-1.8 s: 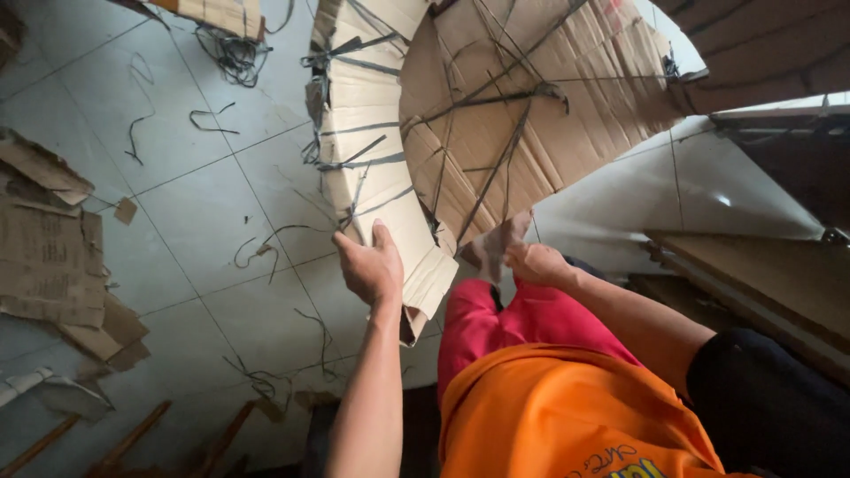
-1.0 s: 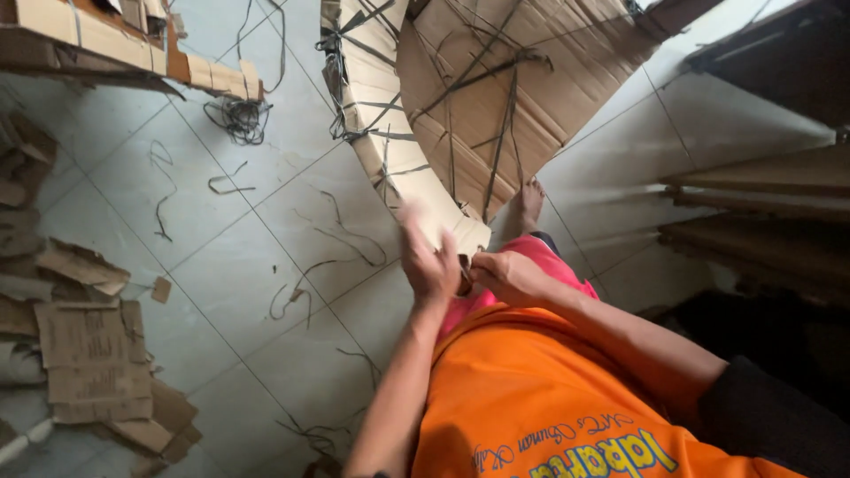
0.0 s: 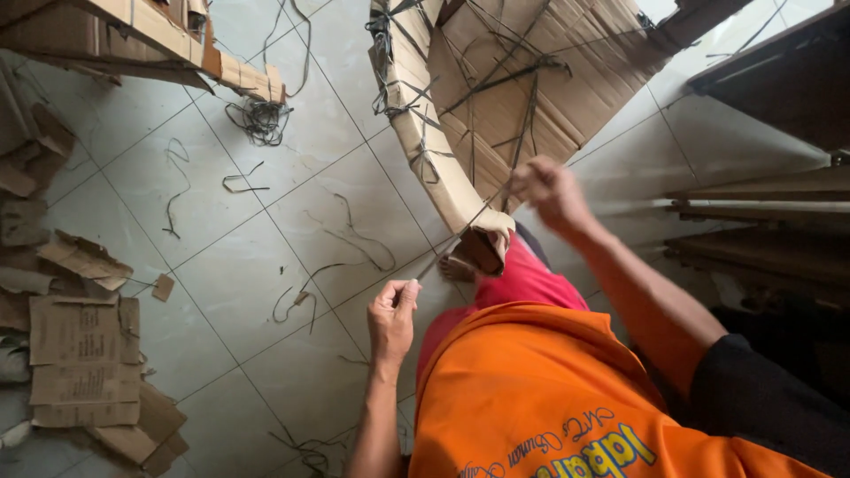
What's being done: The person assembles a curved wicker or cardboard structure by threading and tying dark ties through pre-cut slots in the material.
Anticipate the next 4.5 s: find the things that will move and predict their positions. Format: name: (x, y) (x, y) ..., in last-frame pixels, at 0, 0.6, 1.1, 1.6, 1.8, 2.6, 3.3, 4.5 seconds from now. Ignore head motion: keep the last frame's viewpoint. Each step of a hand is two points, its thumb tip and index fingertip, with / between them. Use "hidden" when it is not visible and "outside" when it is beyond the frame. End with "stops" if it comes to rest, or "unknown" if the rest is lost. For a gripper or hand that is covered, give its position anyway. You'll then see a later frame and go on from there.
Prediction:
dark plastic tie strip: hidden hidden hidden hidden (487, 90) (507, 47) outside outside
thin dark tie strip: (462, 231) (564, 133) (517, 138) (545, 120) stops
left hand: (413, 282)/(419, 290) (400, 188)/(398, 187) (434, 172)/(431, 137) (422, 185)/(433, 151) (422, 182)/(434, 149) (401, 164)/(419, 136) outside outside
right hand: (521, 178)/(514, 179) (624, 130)/(620, 134) (509, 146)/(510, 154) (493, 135)/(497, 121) (480, 110)/(486, 91) (487, 64)/(496, 60) outside (482, 36)/(489, 43)

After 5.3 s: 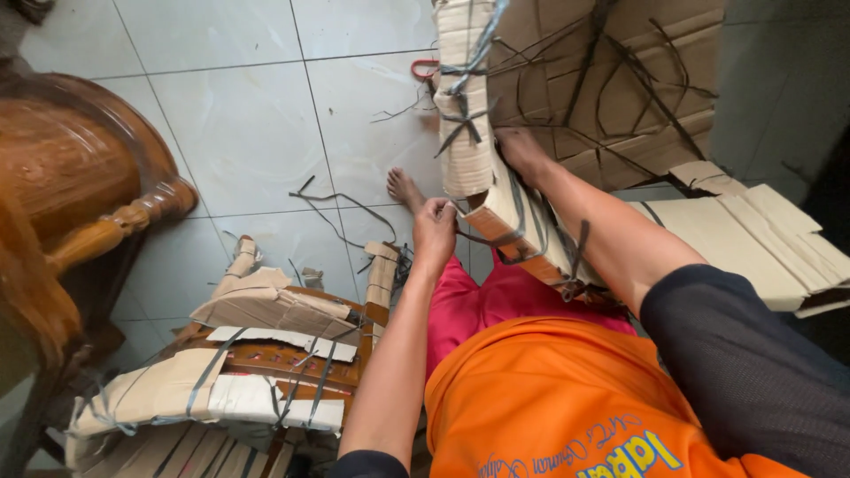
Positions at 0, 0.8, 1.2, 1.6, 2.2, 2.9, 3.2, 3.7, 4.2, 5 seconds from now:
dark plastic tie strip: (475, 236) (501, 234) (495, 227) (480, 225) (510, 239) (519, 235) (508, 223) (487, 214) (475, 210) (490, 242)
left hand: (452, 204)/(456, 204) (472, 190)/(476, 199) (465, 210)/(476, 218) (472, 218)/(480, 225) (491, 250)/(501, 262) (513, 230)/(527, 228) (518, 240)/(523, 242) (499, 221)/(498, 214) (479, 220)/(473, 195) (496, 241)/(489, 242)
right hand: (495, 131)/(484, 139) (500, 147)/(499, 141) (532, 191)/(519, 168) (491, 238)/(483, 236) (526, 213)/(525, 216) (523, 251)/(524, 246) (518, 220)/(511, 225) (519, 231)/(520, 236) (501, 241)/(494, 231) (499, 246)/(509, 250)

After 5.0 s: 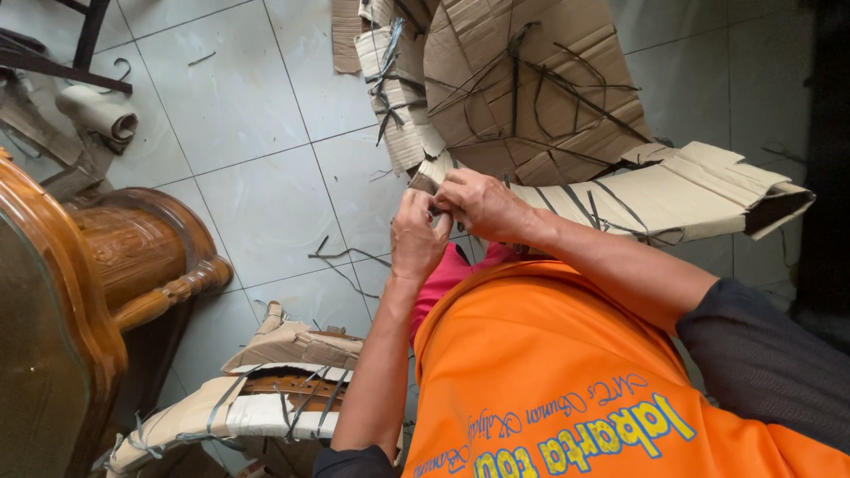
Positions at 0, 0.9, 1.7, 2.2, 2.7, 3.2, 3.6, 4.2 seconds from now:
dark plastic tie strip: (436, 207) (429, 190) (432, 182) (429, 188) (429, 190) (431, 184) (444, 170) (430, 162)
left hand: (445, 210)/(438, 210) (407, 207)/(412, 209) (394, 202)/(404, 202) (379, 186)/(391, 197) (348, 220)/(376, 209) (398, 186)/(408, 180) (421, 161)/(418, 149) (438, 169)/(442, 169)
right hand: (442, 207)/(448, 206) (447, 175)/(455, 178) (449, 153)/(451, 165) (454, 142)/(455, 159) (460, 141)/(457, 153) (460, 141)/(458, 154) (462, 132)/(458, 151) (429, 141)/(424, 135)

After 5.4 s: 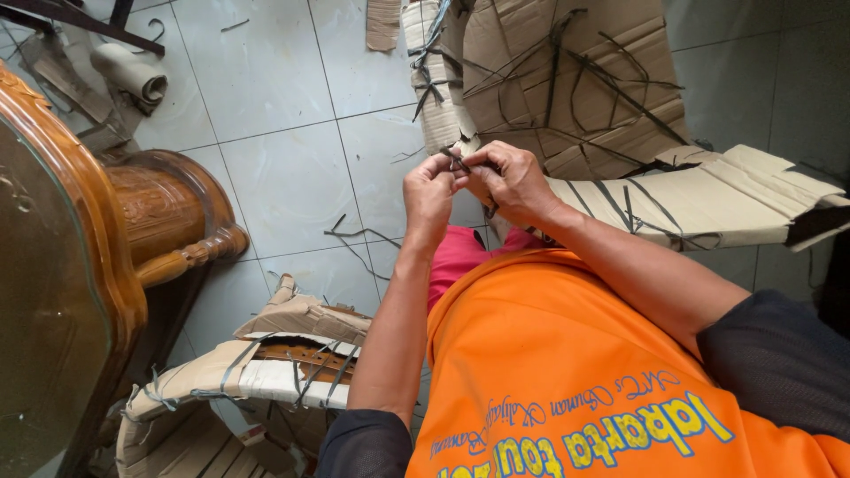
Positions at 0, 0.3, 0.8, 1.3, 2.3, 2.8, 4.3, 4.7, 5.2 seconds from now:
left hand: (453, 169)/(459, 149) (457, 169)/(452, 153) (462, 163)/(450, 150) (454, 171)/(442, 155) (463, 169)/(438, 152) (459, 180)/(444, 158) (461, 179)/(452, 166) (458, 177)/(453, 164) (458, 179)/(460, 170)
right hand: (474, 168)/(465, 165) (474, 168)/(465, 164) (472, 164)/(465, 163) (475, 163)/(468, 165) (462, 166)/(461, 145) (468, 115)/(470, 141) (468, 166)/(469, 158) (469, 161)/(477, 159) (477, 157)/(477, 154)

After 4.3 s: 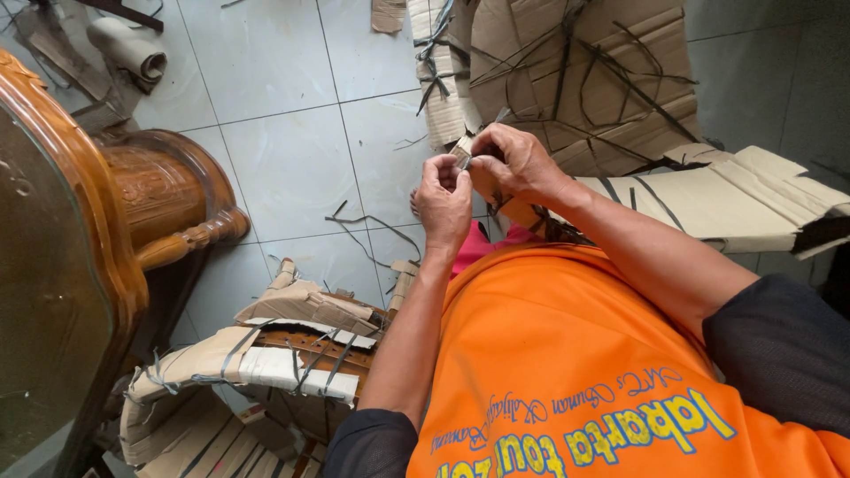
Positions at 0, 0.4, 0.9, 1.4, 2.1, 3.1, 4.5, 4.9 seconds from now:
left hand: (464, 174)/(455, 160) (461, 172)/(456, 158) (461, 173)/(463, 164) (463, 175)/(464, 167) (464, 173)/(464, 160) (465, 181)/(465, 184) (437, 280)/(438, 283) (425, 342)/(416, 334)
right hand: (471, 161)/(472, 153) (473, 156)/(481, 154) (481, 153)/(481, 149) (473, 162)/(476, 159) (490, 141)/(489, 139) (483, 114)/(482, 133) (548, 217)/(567, 175) (600, 213)/(596, 218)

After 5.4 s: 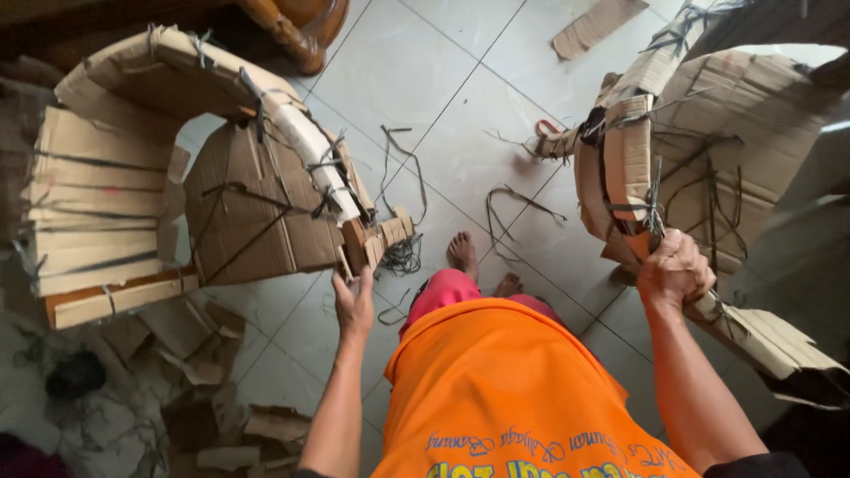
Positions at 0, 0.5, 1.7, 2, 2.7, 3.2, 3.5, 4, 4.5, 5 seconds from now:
left hand: (363, 267)/(337, 264) (362, 239)/(362, 243) (407, 193)/(383, 201) (393, 181)/(337, 169) (383, 189)/(344, 176) (384, 181)/(346, 167) (394, 196)/(367, 180) (445, 264)/(442, 263) (441, 253)/(438, 258) (450, 228)/(445, 232)
right hand: (676, 237)/(671, 238) (702, 328)/(730, 316) (636, 290)/(668, 285) (637, 293)/(668, 284) (645, 303)/(689, 269) (651, 296)/(698, 266) (520, 299)/(533, 267) (477, 235)/(481, 222) (481, 224)/(484, 213) (481, 218)/(479, 213)

